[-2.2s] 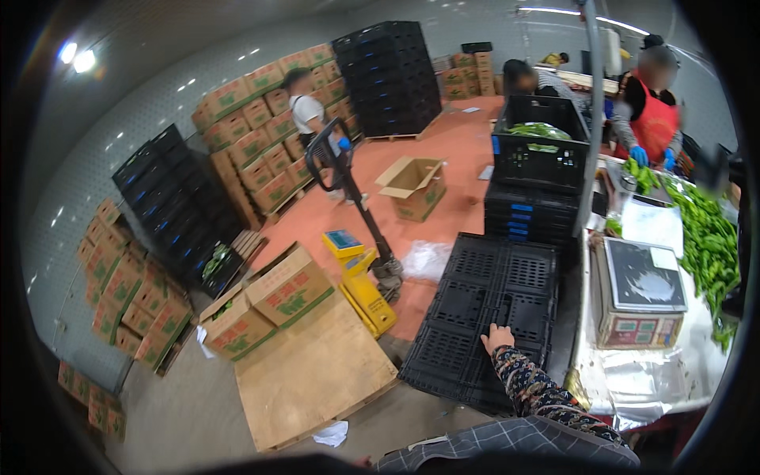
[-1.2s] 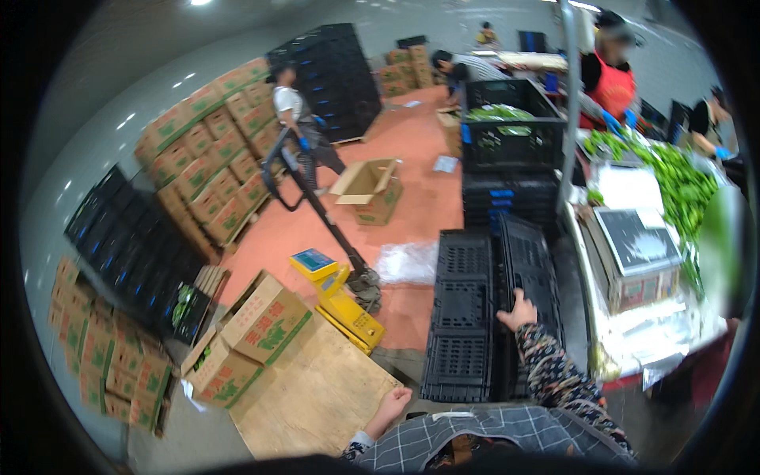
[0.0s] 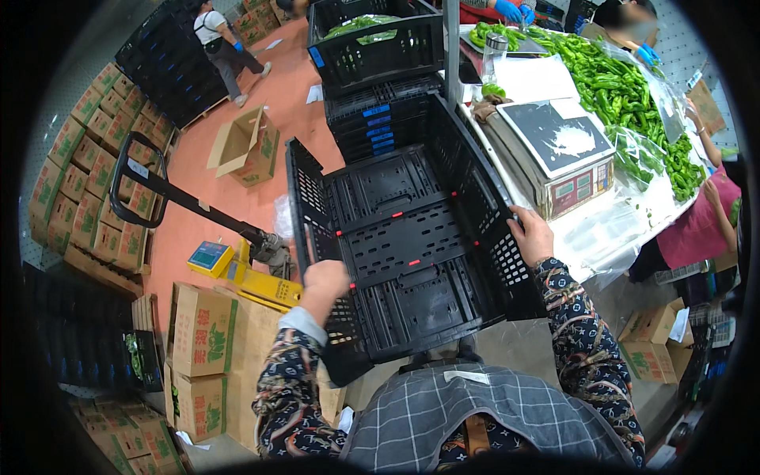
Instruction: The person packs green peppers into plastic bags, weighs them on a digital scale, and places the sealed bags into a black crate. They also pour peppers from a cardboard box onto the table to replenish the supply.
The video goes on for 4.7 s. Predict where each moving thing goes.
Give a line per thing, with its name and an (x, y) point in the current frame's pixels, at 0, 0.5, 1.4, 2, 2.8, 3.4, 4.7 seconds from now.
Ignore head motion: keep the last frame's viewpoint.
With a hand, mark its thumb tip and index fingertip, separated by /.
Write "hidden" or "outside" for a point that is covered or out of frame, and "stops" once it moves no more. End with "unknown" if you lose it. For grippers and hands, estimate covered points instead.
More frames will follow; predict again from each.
black folding plastic crate: (406, 240) (411, 240) (416, 276) (392, 345) (382, 331) (374, 343) (389, 331)
left hand: (355, 279)/(347, 279) (411, 271)/(400, 254) (437, 340)/(436, 350) (343, 405)/(335, 407) (373, 424)/(341, 426) (365, 430)/(351, 429) (380, 429)/(353, 424)
right hand: (511, 221)/(514, 209) (513, 219)/(516, 208) (536, 274)/(511, 263) (478, 391)/(470, 384) (417, 290)/(414, 289) (413, 286)/(413, 280) (394, 255)/(409, 247)

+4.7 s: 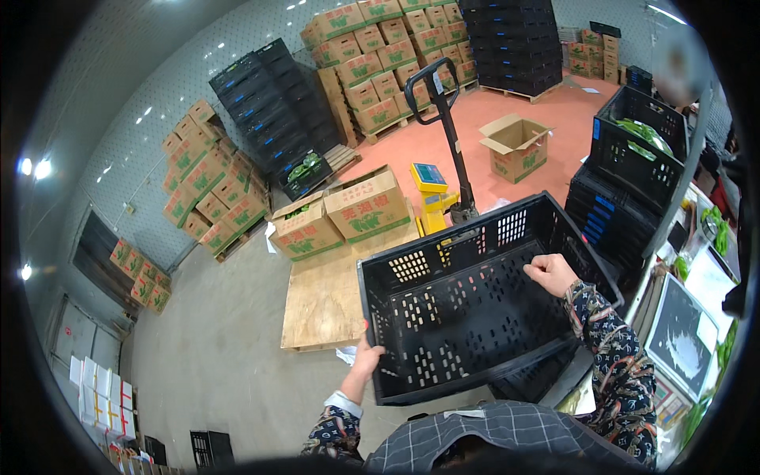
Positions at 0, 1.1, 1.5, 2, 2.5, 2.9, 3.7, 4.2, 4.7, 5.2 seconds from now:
black folding plastic crate: (475, 309) (558, 311) stops
clear bag filled with green peppers: hidden hidden hidden hidden (699, 342) (700, 342) (703, 340) (704, 334) (704, 338) (717, 356)
left hand: (385, 349)/(381, 328) (505, 388)/(500, 365) (591, 409)/(601, 401) (593, 418)/(599, 414) (599, 428)/(605, 423) (622, 427)/(629, 421) (673, 404)/(687, 379) (688, 373)/(697, 358) (669, 383)/(685, 356) (686, 338)/(691, 334)

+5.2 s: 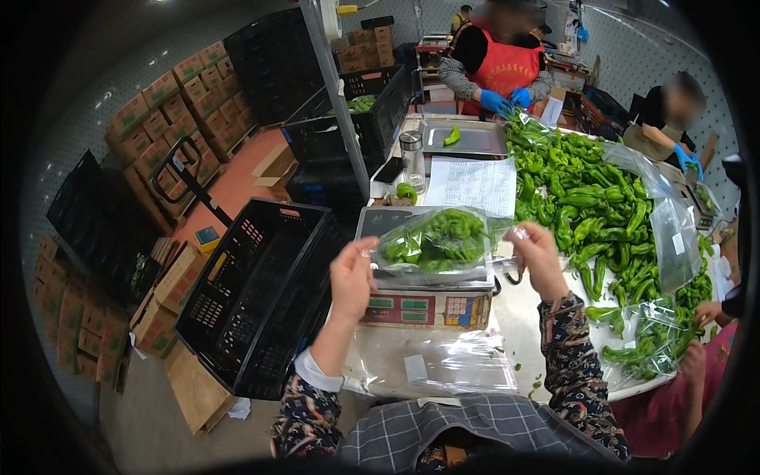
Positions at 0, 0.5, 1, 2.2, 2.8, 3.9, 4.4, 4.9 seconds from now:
clear bag filled with green peppers: (437, 241) (428, 236) (431, 238) (427, 236) (430, 235) (427, 237) (463, 329) (438, 240)
left hand: (367, 253)/(378, 245) (348, 197)/(360, 186) (386, 293)/(381, 268) (387, 290)/(380, 259) (389, 290)/(380, 260) (395, 298)/(405, 278) (381, 209)/(396, 209) (356, 217)/(373, 222)
right hand: (511, 233)/(508, 241) (513, 175)/(511, 185) (480, 270)/(486, 249) (400, 318)/(403, 315) (400, 310)/(401, 306) (510, 283)/(495, 276) (550, 187)/(540, 193) (515, 207)/(507, 230)

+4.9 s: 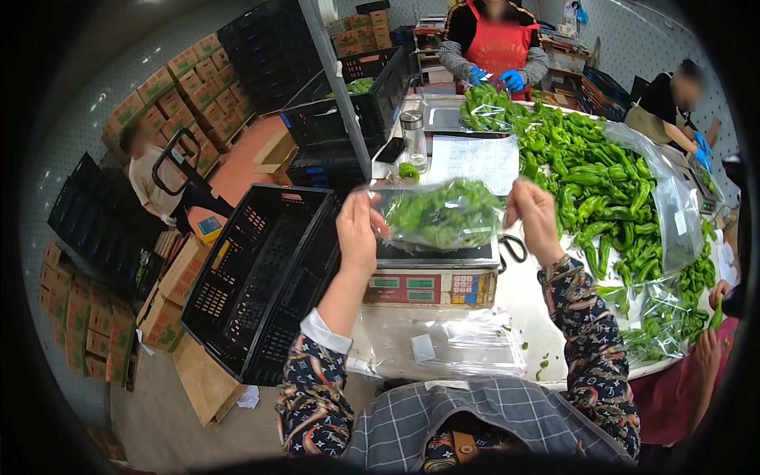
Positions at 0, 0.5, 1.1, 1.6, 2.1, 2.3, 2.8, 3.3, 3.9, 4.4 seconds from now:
clear bag filled with green peppers: (442, 215) (440, 247) (450, 253) (466, 255) (302, 276) (269, 250) (294, 225) (316, 246) (287, 254) (287, 254)
left hand: (360, 194)/(377, 199) (388, 250)/(381, 247) (411, 250)/(420, 222) (438, 299)/(413, 227) (299, 269)/(299, 232) (256, 251)/(253, 234) (281, 227)/(277, 227) (313, 263)/(306, 261) (333, 278)/(338, 264) (327, 271)/(316, 249)
right hand: (518, 182)/(510, 205) (490, 247)/(492, 257) (507, 230)/(493, 224) (518, 240)/(501, 247) (465, 219)/(436, 239) (440, 242)/(419, 252) (483, 285)/(475, 285) (613, 362)/(603, 355) (560, 364)/(563, 354) (484, 311)/(484, 303)

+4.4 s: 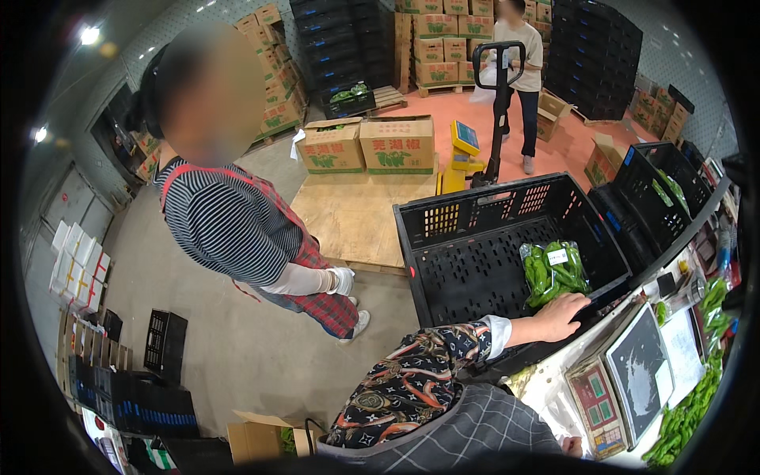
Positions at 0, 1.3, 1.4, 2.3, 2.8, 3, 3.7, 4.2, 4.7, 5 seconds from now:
clear plastic bag with white label: hidden (673, 400) (674, 400) outside outside outside outside outside outside outside
handful of green peppers: hidden outside outside outside outside outside outside outside (625, 472) (621, 473)
left hand: (576, 326)/(587, 301) (575, 372)/(591, 350) (575, 392)/(598, 360) (615, 454)/(612, 455) (619, 467)/(639, 462) (614, 467)/(629, 460) outside (630, 451)/(634, 451) (621, 453)/(624, 451) (625, 458)/(626, 455)
right hand: (563, 440)/(569, 436) (675, 432)/(668, 434) (671, 436)/(664, 436) outside outside outside outside outside (627, 473)/(643, 471) outside

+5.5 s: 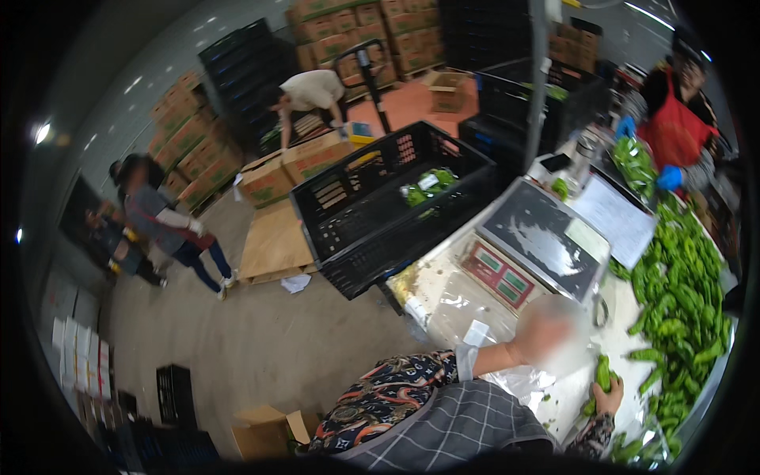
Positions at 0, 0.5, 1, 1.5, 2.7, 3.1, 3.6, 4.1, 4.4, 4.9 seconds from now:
clear plastic bag with white label: (558, 368) (565, 356) (566, 379) (570, 373) (585, 357) (591, 354) (570, 344) (574, 351) (583, 354) (637, 387)
handful of green peppers: (601, 380) (600, 387) (592, 387) (590, 387) (593, 358) (603, 341) (585, 338) (592, 337) (607, 331) (651, 372)
left hand: (572, 332)/(574, 327) (559, 328)/(564, 324) (592, 342)/(597, 332) (582, 360)/(592, 346) (583, 387)/(600, 380) (581, 406)/(597, 403) (570, 382)/(587, 375) (564, 387)/(581, 381) (575, 380)/(587, 372) (609, 394)/(642, 364)
right hand: (593, 391)/(609, 381) (589, 403)/(600, 389) (581, 402)/(592, 383) (580, 401)/(590, 385) (595, 375)/(585, 365) (594, 353)/(607, 338) (574, 348)/(601, 334) (585, 352)/(601, 331) (588, 367)/(600, 346) (610, 453)/(615, 445)

